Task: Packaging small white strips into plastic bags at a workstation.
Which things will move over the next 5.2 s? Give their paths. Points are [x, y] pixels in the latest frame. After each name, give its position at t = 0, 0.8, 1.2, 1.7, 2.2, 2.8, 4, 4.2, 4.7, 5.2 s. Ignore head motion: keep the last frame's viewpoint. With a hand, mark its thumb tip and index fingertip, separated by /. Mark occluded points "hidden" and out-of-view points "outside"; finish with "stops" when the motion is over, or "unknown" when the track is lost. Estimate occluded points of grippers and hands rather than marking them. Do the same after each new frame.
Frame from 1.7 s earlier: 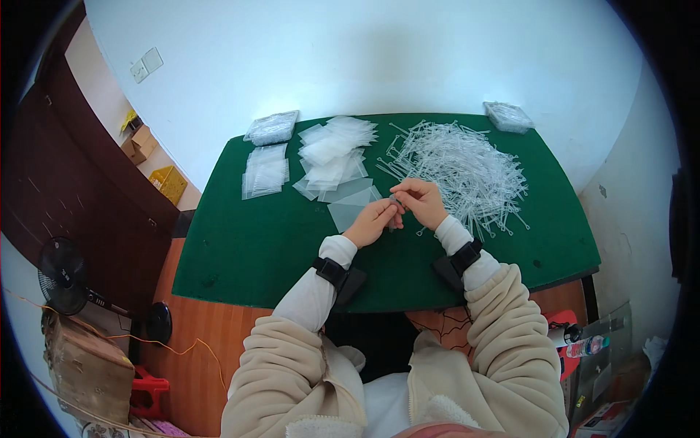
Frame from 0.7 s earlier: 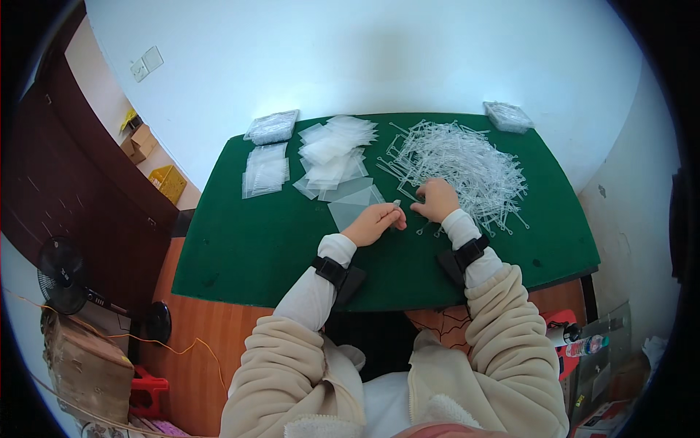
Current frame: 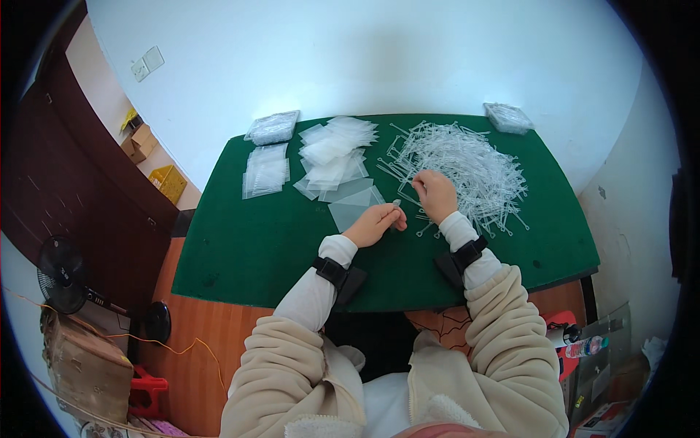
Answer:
bundle of white plastic strips: [396, 210] [373, 201] [385, 207] [392, 211] [393, 208] [392, 208] [383, 204] [384, 204] [391, 209] [392, 212]
white plastic strip: [419, 186] [383, 222] [391, 206] hidden hidden hidden hidden hidden hidden hidden
white plastic strip: hidden hidden hidden hidden [411, 197] [411, 197] [388, 210] [390, 205] hidden hidden
left hand: [399, 212]/[402, 221] [372, 191]/[377, 198] [389, 204]/[394, 212] [394, 210]/[397, 214] [395, 212]/[397, 216] [394, 211]/[396, 216] [383, 198]/[388, 206] [387, 204]/[392, 211] [393, 210]/[400, 215] [395, 214]/[400, 219]
right hand: [416, 184]/[415, 182] [396, 213]/[391, 212] [400, 195]/[398, 191] [399, 198]/[397, 195] [404, 200]/[404, 195] [418, 197]/[418, 196] [396, 205]/[395, 201] [401, 198]/[398, 192] [400, 194]/[398, 186] [397, 201]/[396, 195]

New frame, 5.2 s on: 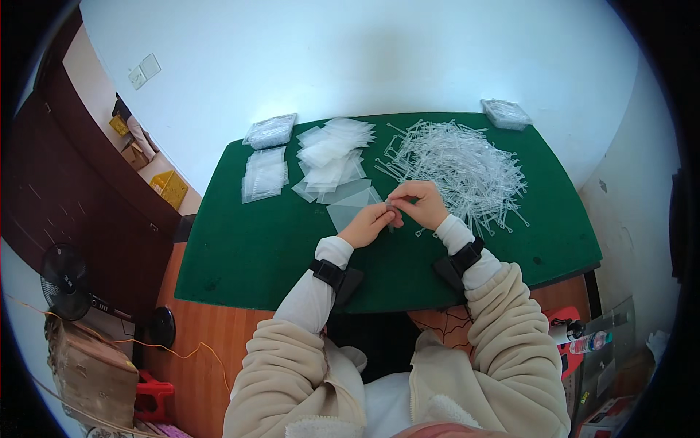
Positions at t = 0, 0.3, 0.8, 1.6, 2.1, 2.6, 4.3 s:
white plastic strip: hidden hidden [420, 206] [414, 189] [396, 211] hidden hidden
left hand: [393, 215]/[398, 219] [393, 216]/[398, 220] [394, 215]/[398, 219] [387, 203]/[391, 206] [382, 200]/[389, 202] [395, 214]/[403, 217] [392, 213]/[397, 215]
right hand: [395, 201]/[393, 196] [395, 205]/[392, 198] [412, 212]/[410, 195] [413, 182]/[411, 177] [401, 197]/[398, 194] [400, 199]/[396, 194] [421, 207]/[426, 204]

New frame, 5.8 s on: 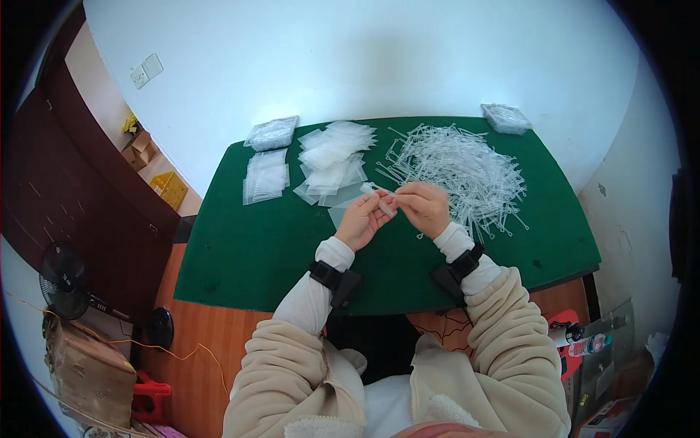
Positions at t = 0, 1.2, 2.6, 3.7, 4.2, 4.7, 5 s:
bundle of white plastic strips: [378, 200] [382, 202] [370, 197] [391, 212] stops
white plastic strip: hidden [405, 189] [394, 200] hidden hidden hidden hidden
left hand: [373, 193]/[384, 192] [384, 203]/[389, 205] [370, 193]/[377, 193] [392, 215]/[399, 214] [391, 213]/[396, 211] [392, 217]/[397, 215] [388, 212]/[391, 210]

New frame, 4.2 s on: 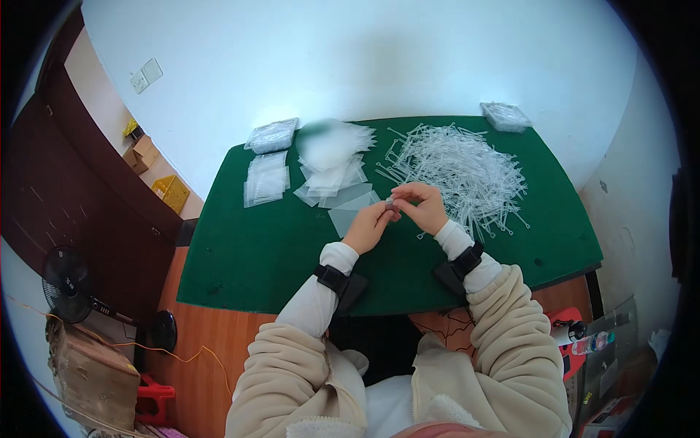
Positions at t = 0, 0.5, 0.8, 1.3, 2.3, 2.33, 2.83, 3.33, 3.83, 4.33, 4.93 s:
bundle of white plastic strips: [389, 209] [389, 211] [387, 208] [340, 190] [347, 192] [347, 192] [350, 194] [360, 197] [365, 197] [378, 205] [396, 233]
clear zip bag: [352, 216] [352, 216] [352, 216] [366, 223] [409, 225] [408, 225] [408, 221] [404, 211] [396, 215] [401, 237] [397, 250]
left hand: [391, 214]/[395, 212] [392, 217]/[396, 215] [388, 212]/[391, 210] [331, 182]/[335, 179] [339, 184]/[345, 181] [340, 184]/[345, 181] [344, 185]/[351, 183] [353, 189]/[359, 186] [357, 191]/[365, 188] [382, 202]/[389, 202] [402, 230]/[408, 232]
right hand: [397, 202]/[393, 192] [395, 209]/[392, 198] [394, 210]/[392, 194] [390, 234]/[385, 219] [398, 221]/[392, 215] [396, 221]/[391, 213] [392, 234]/[394, 204] [392, 220]/[391, 183] [385, 221]/[381, 186] [386, 214]/[388, 187] [389, 212]/[393, 214]

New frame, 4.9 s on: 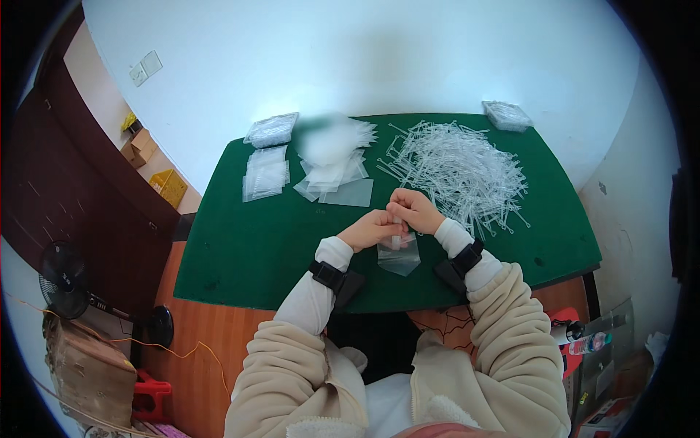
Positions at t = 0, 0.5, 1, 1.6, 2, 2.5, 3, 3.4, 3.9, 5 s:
bundle of white plastic strips: [397, 230] [400, 228] [392, 224] [382, 210] [395, 200] [392, 193] [387, 227] [383, 217] [400, 237] [414, 210]
clear zip bag: [398, 246] [399, 250] [393, 228] [380, 206] [391, 198] [390, 197] [386, 223] [382, 214] [399, 235] [414, 206]
left hand: [402, 227]/[408, 229] [392, 246]/[391, 240] [396, 210]/[392, 207] [370, 187]/[365, 186] [368, 189]/[369, 192] [370, 191]/[374, 193] [376, 197]/[376, 200] [371, 192]/[372, 196] [392, 208]/[391, 212] [374, 199]/[377, 203]
right hand: [390, 208]/[394, 211] [391, 206]/[398, 207] [398, 199]/[397, 189] [397, 203]/[403, 207] [411, 182]/[417, 181] [394, 211]/[392, 193] [392, 224]/[397, 222] [401, 193]/[403, 197] [396, 198]/[397, 199] [418, 178]/[416, 186]

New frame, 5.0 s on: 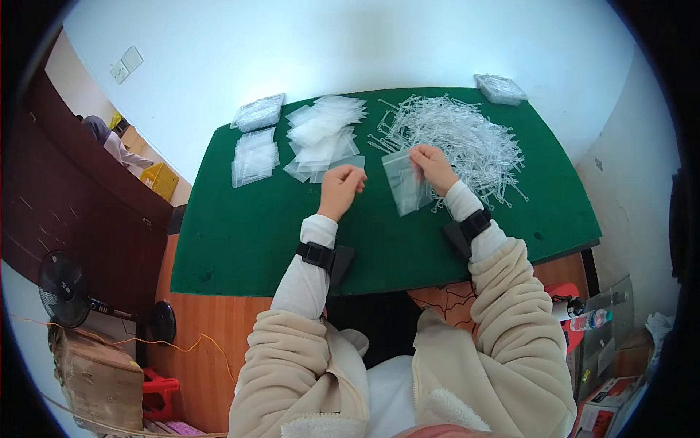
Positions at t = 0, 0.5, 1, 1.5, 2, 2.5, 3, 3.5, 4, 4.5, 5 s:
bundle of white plastic strips: [408, 186] [399, 204] [384, 200] [390, 214] [403, 207] [394, 190] [389, 190] [395, 172] [391, 166] [377, 172] [252, 169]
clear zip bag: [408, 182] [396, 199] [382, 195] [389, 211] [402, 203] [393, 184] [386, 186] [388, 172] [388, 166] [374, 171] [249, 169]
left hand: [366, 176]/[369, 181] [383, 182]/[383, 175] [367, 171]/[366, 176] [380, 181]/[380, 185] [379, 190]/[375, 192] [367, 180]/[366, 180] [369, 178]/[368, 178] [370, 175]/[370, 172] [366, 169]/[364, 158] [347, 164]/[349, 168] [237, 172]/[227, 174]
right hand: [411, 153]/[409, 161] [386, 174]/[384, 180] [388, 180]/[391, 188] [387, 177]/[387, 182] [391, 176]/[393, 177] [398, 169]/[401, 174] [394, 172]/[398, 176] [411, 149]/[409, 159] [411, 150]/[407, 157] [396, 164]/[402, 175] [387, 173]/[396, 185]

